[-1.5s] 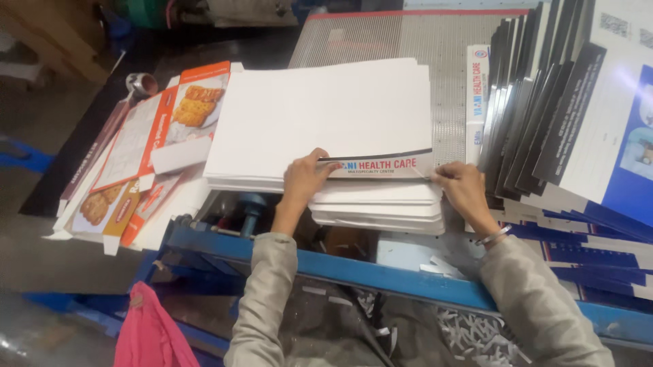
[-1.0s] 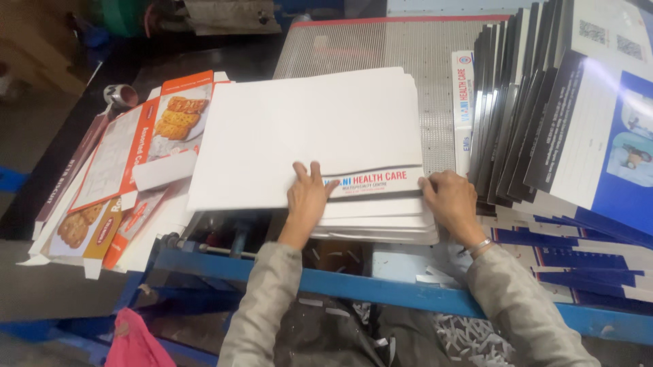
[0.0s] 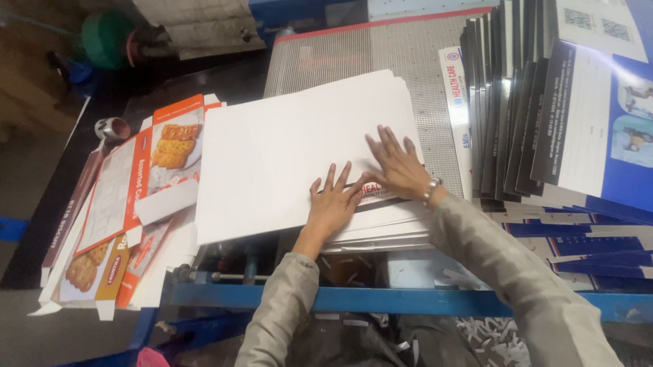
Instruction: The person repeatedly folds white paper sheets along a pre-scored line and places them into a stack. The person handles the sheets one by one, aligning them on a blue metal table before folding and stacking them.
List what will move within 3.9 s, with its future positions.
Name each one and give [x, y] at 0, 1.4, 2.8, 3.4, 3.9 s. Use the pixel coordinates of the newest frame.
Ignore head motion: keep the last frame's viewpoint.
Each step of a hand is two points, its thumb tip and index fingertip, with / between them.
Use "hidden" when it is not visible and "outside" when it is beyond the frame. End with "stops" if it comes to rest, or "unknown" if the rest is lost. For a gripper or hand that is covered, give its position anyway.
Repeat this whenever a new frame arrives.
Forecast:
white and blue printed folder sheet: [308, 155] [316, 157] [329, 173] [328, 97] outside
left hand: [360, 195]/[367, 178] [330, 196]/[327, 174] [387, 230]/[379, 233] [216, 196]/[205, 188] outside
right hand: [363, 176]/[366, 138] [426, 182]/[425, 179] [393, 235]/[399, 233] [436, 174]/[448, 141] [404, 193]/[399, 172]

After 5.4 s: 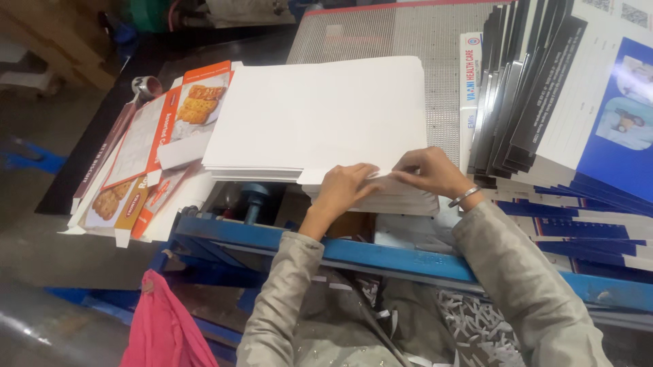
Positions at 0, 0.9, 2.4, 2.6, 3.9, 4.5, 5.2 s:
white and blue printed folder sheet: [318, 120] [316, 101] [313, 103] [313, 101] [308, 104] [302, 102] [299, 103]
left hand: [381, 188]/[375, 170] [398, 160]/[396, 155] [390, 162]/[403, 148] [389, 163]/[404, 149] [387, 161]/[402, 147] [385, 145]/[382, 146] [390, 148]/[384, 148]
right hand: [394, 179]/[396, 173] [406, 157]/[404, 147] [410, 153]/[409, 144] [409, 153]/[410, 147] [410, 149]/[414, 149] [414, 154]/[412, 147] [401, 160]/[404, 154]

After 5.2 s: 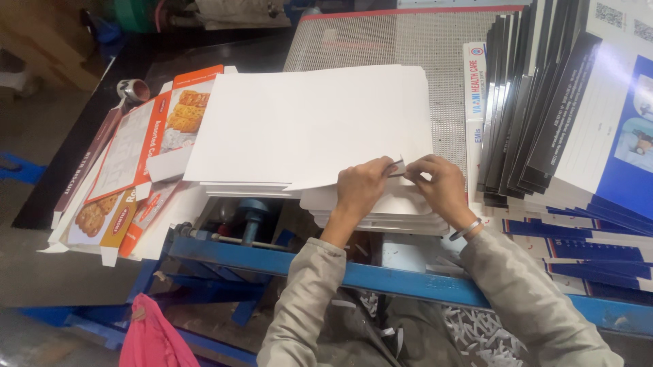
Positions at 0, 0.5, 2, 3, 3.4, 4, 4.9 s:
white and blue printed folder sheet: [306, 129] [311, 128] [307, 127] [312, 120] [325, 139] [320, 149] outside
left hand: [397, 166]/[390, 166] [395, 157]/[379, 136] [352, 156]/[345, 129] [362, 157]/[355, 134] [364, 191]/[358, 167] [370, 216]/[376, 205] outside
right hand: [407, 177]/[410, 171] [411, 172]/[415, 173] [314, 190]/[319, 150] [371, 212]/[391, 165] [399, 236]/[388, 219] [389, 204]/[394, 206] [370, 212]/[367, 201]

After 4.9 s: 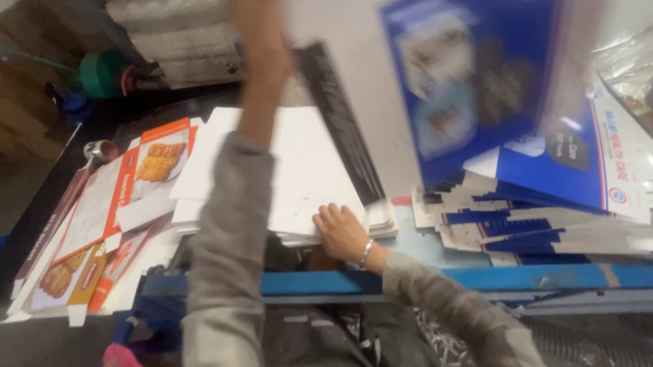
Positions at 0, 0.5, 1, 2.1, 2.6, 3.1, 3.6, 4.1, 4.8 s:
white and blue printed folder sheet: [439, 71] [550, 110] [553, 123] [518, 129] stops
white and blue printed folder sheet: [286, 168] [286, 168] [286, 168] [275, 168] [256, 176] [257, 175] [259, 175] [259, 166] [258, 168]
left hand: outside [484, 28]/[474, 24] [476, 101]/[471, 65] [319, 211]/[305, 190] [330, 225]/[331, 217] [323, 221]/[327, 218] [320, 219]/[325, 207] [323, 223]/[329, 213] [321, 216]/[323, 210]
right hand: [329, 235]/[326, 225] [313, 230]/[313, 227] [317, 237]/[317, 231] [356, 253]/[335, 210] [343, 219]/[343, 211] [342, 222]/[338, 210] [330, 211]/[329, 207] [333, 213]/[333, 210] [342, 200]/[344, 197]

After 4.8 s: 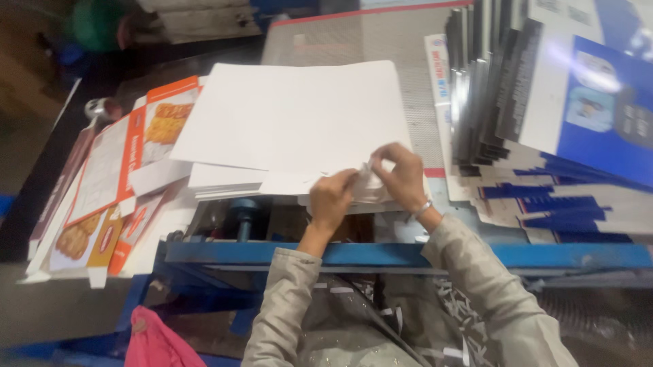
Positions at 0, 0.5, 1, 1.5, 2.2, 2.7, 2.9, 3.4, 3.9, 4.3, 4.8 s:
white and blue printed folder sheet: [291, 124] [280, 129] [271, 128] [287, 133] [291, 127] [287, 122] [287, 118] [291, 128] [303, 136] [298, 142] [304, 173]
left hand: [354, 177]/[355, 171] [355, 172]/[349, 175] [349, 174]/[337, 165] [322, 155]/[301, 147] [325, 164]/[316, 136] [358, 155]/[347, 127] [367, 158]/[357, 127] [363, 160]/[358, 133] [368, 185]/[360, 156] [369, 206]/[357, 172] [294, 186]/[295, 173]
right hand: [376, 160]/[378, 157] [386, 179]/[384, 173] [373, 168]/[375, 165] [390, 157]/[401, 161] [299, 167]/[303, 134] [343, 140]/[350, 108] [346, 140]/[351, 107] [350, 171]/[359, 136] [403, 215]/[388, 194] [393, 204]/[387, 198] [425, 167]/[415, 169]

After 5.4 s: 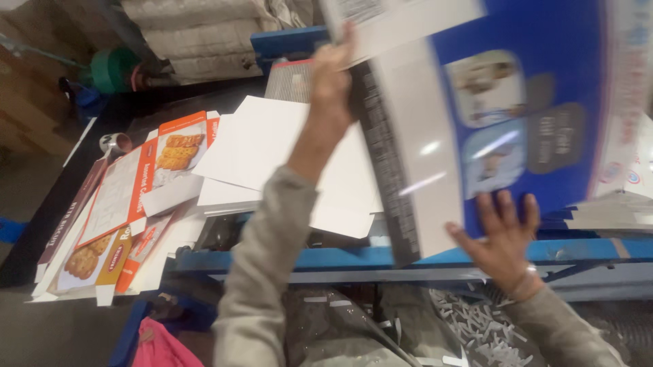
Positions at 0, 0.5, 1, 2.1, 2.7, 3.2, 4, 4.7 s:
white and blue printed folder sheet: [485, 117] [570, 105] [534, 107] [502, 113] stops
white and blue printed folder sheet: [281, 158] [305, 157] [299, 155] [294, 142] [295, 144] [294, 143] [296, 147] [286, 143]
left hand: [338, 35]/[353, 45] [400, 207]/[388, 171] [343, 226]/[347, 205] [354, 183]/[353, 180] [351, 178]/[353, 174] [351, 180]/[355, 175] [351, 184]/[355, 177] [342, 172]/[340, 170]
right hand: [447, 221]/[453, 209] [556, 161]/[545, 140] [527, 167]/[515, 144] [363, 178]/[359, 172] [362, 172]/[362, 166] [358, 175]/[360, 172] [358, 178]/[359, 173] [393, 196]/[391, 198]

